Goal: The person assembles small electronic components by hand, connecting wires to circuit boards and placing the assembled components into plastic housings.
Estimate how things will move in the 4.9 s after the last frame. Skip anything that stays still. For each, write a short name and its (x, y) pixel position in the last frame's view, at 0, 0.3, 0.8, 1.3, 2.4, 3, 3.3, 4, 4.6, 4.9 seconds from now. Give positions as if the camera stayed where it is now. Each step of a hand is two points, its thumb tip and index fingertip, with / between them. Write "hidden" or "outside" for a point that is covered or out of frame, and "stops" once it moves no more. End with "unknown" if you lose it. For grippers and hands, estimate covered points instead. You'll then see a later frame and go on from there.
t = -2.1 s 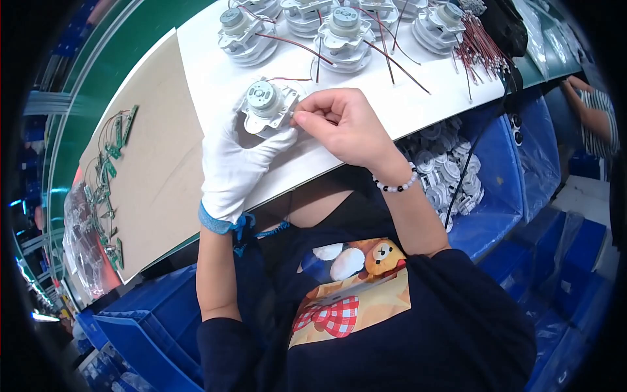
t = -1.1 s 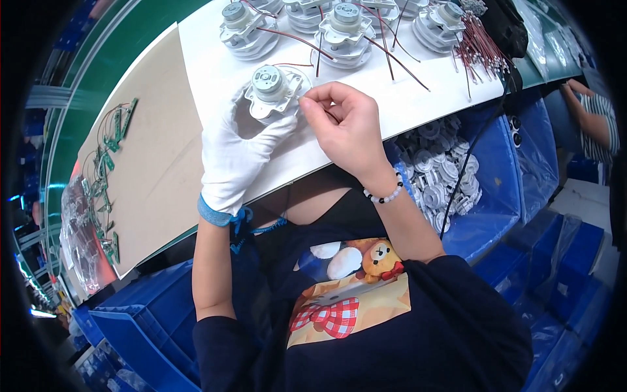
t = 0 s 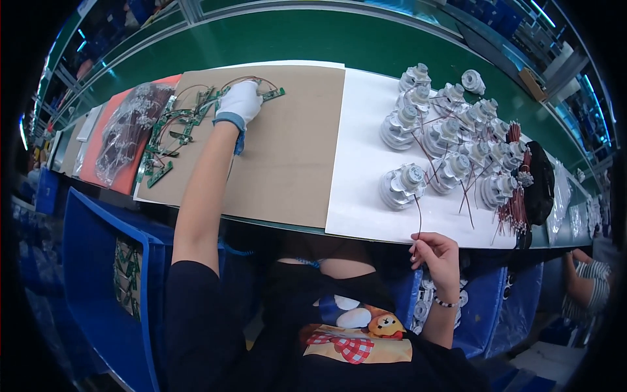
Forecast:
green circuit board with wires: (270, 95) (298, 112) (353, 217) (358, 227) (359, 226) (364, 226) (364, 223) stops
red and black connector wire: (419, 220) (409, 227) (395, 208) (399, 211) (398, 225) (399, 227) (398, 223) stops
left hand: (260, 95)/(256, 92) (292, 124)/(286, 123) (350, 228)/(341, 233) (353, 237)/(343, 242) (347, 237)/(342, 232) (352, 234)/(345, 227) (349, 232)/(351, 223) (362, 237)/(367, 229) (357, 236)/(350, 236) (357, 232)/(351, 236)
right hand: (417, 240)/(411, 236) (401, 257)/(399, 255) (372, 214)/(374, 211) (373, 219)/(376, 218) (375, 225)/(377, 222) (377, 227)/(379, 224) (377, 223)/(378, 221) (382, 221)/(383, 220) (383, 218)/(383, 215) (377, 223)/(383, 216)

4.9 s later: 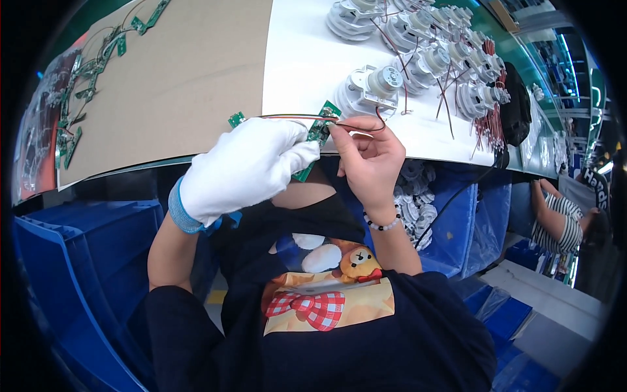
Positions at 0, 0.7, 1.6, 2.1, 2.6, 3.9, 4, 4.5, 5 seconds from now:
white motor housing assembly: (369, 93) (369, 93) (369, 93) (369, 93) (369, 93) (369, 93) (369, 93) (375, 95) outside
green circuit board with wires: (319, 133) (322, 136) (297, 132) (308, 125) (336, 116) (347, 124) (335, 117) (235, 70) outside
red and black connector wire: (367, 130) (373, 135) (352, 128) (359, 119) (374, 112) (377, 132) (363, 126) hidden hidden
left hand: (307, 149)/(299, 155) (308, 160)/(303, 163) (299, 151)/(290, 157) (307, 141)/(293, 153) (325, 141)/(315, 142) (320, 173)/(311, 162) (312, 150)/(307, 139) (388, 118)/(378, 75) unknown
right hand: (333, 134)/(340, 124) (342, 133)/(329, 117) (428, 107)/(413, 96) (489, 87)/(479, 69) (389, 89)/(377, 75) (367, 116)/(360, 95) (362, 105)/(359, 82) (387, 116)/(407, 88) (269, 200)/(239, 158)

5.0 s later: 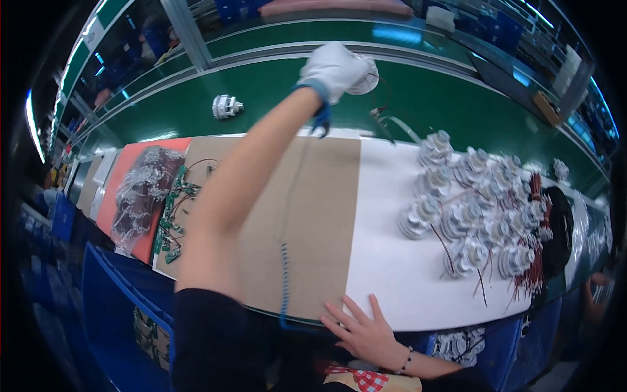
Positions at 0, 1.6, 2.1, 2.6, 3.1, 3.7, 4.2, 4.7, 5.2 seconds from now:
white motor housing assembly: (361, 74) (252, 112) stops
green circuit board with wires: (382, 122) (291, 127) stops
white motor housing assembly: (226, 107) (353, 194) (371, 247) (366, 257) (366, 257) (366, 257) (366, 257) (406, 287) (407, 289)
red and black connector wire: hidden hidden hidden (555, 261) (393, 339) (414, 316) (418, 302) (394, 312) (409, 305)
left hand: (367, 67)/(353, 74) (349, 184)/(346, 168) (376, 247)/(356, 224) (319, 252)/(296, 208) (382, 356)/(387, 346) (351, 307)/(353, 291) (354, 295)/(372, 279) (388, 303)/(398, 265) (405, 308)/(412, 264)
right hand: (337, 345)/(322, 318) (532, 269)/(535, 260) (531, 252)/(533, 253) (559, 263)/(559, 263) (384, 349)/(384, 347) (416, 295)/(410, 295) (428, 283)/(424, 280) (389, 314)/(388, 310) (407, 308)/(407, 304)

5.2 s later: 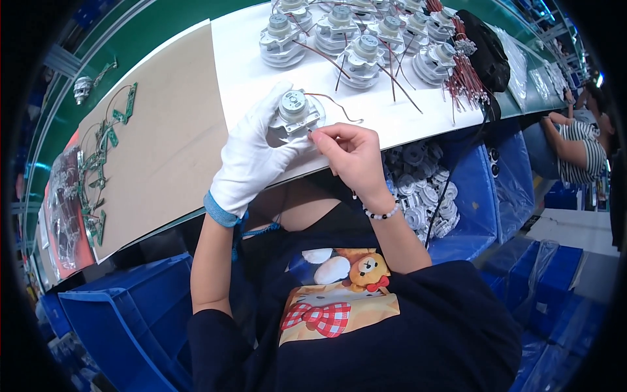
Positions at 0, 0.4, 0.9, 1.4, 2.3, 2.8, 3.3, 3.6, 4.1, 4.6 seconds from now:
green circuit board with wires: (130, 101) (130, 101) (130, 101) (130, 101) (198, 86) (261, 177) (273, 178) (277, 171) (276, 169) (267, 164)
red and black connector wire: (313, 135) (311, 135) (315, 133) (325, 134) (332, 168) (304, 150) (308, 154) (309, 153) (312, 154) (301, 153)
left hand: (309, 140)/(287, 85) (306, 138)/(286, 86) (312, 139)/(291, 89) (303, 143)/(280, 89) (196, 90)/(195, 103) (262, 195)/(264, 190) (271, 199)/(270, 200) (277, 201)/(272, 199) (272, 195)/(274, 198) (264, 190)/(266, 190)
right hand: (313, 139)/(312, 136) (310, 139)/(309, 137) (313, 131)/(314, 137) (324, 128)/(321, 128) (334, 208)/(325, 202) (283, 173)/(290, 170) (285, 175)/(294, 171) (287, 172)/(294, 166) (291, 169)/(278, 162) (310, 177)/(302, 167)

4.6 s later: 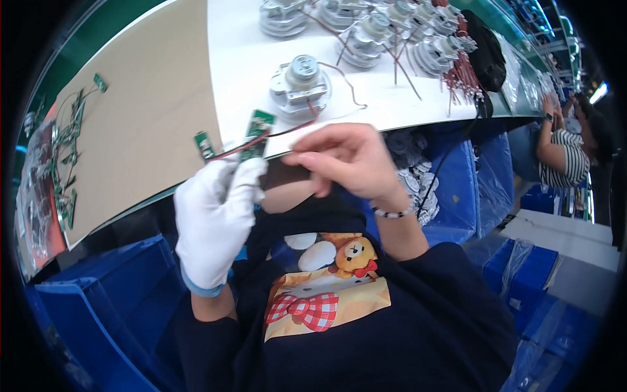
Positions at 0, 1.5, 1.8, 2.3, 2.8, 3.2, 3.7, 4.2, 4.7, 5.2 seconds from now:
green circuit board with wires: (257, 137) (276, 137) (278, 134) (261, 139) (262, 140) (259, 137) (256, 139) (250, 146) (262, 154) (239, 106)
red and black connector wire: (297, 127) (311, 134) (301, 140) (309, 132) (317, 131) (312, 130) (299, 137) (299, 139) (310, 148) (287, 99)
left hand: (253, 166)/(254, 166) (273, 172)/(266, 171) (285, 177)/(278, 163) (266, 171)/(261, 165) (266, 172)/(260, 165) (266, 170)/(259, 166) (261, 176)/(255, 169) (259, 176)/(257, 171) (269, 180)/(268, 173) (278, 43)/outside
right hand: (306, 154)/(296, 143) (299, 119)/(296, 115) (297, 126)/(317, 124) (323, 124)/(321, 112) (323, 92)/(302, 71) (302, 103)/(279, 91) (283, 119)/(287, 114) (279, 126)/(280, 120) (289, 148)/(278, 128) (377, 102)/(396, 68)

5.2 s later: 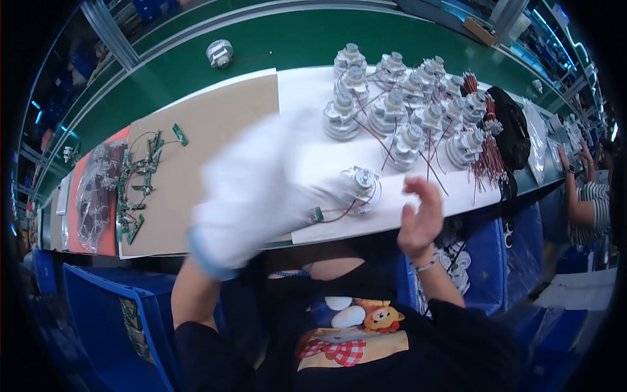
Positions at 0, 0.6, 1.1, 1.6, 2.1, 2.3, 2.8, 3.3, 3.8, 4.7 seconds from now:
white motor housing assembly: (359, 190) (256, 5) (257, 42) (238, 54) stops
green circuit board with wires: (313, 216) (296, 56) (278, 59) stops
red and black connector wire: (342, 215) (271, 33) (269, 35) (269, 35) hidden hidden hidden hidden hidden hidden
white motor housing assembly: (219, 54) (219, 54) (219, 54) (180, 57) (320, 179) (322, 179) (315, 175) stops
red and black connector wire: hidden hidden hidden hidden hidden hidden hidden (495, 180) (379, 243) (334, 218)
left hand: (338, 177)/(306, 115) outside/(247, 12) (259, 32)/(236, 26) (178, 68)/(161, 69) (321, 159)/(297, 176) (332, 152)/(303, 164) (278, 84)/(265, 84) (280, 93)/(270, 94) (360, 226)/(360, 220) (279, 193)/(280, 178)
right hand: (404, 205)/(418, 179) (359, 223)/(372, 198) (365, 227)/(370, 215) (361, 222)/(362, 212) (430, 190)/(439, 174) (471, 180)/(476, 179) (489, 181)/(494, 184) (496, 184)/(501, 187) (405, 250)/(412, 248) (337, 221)/(335, 217)

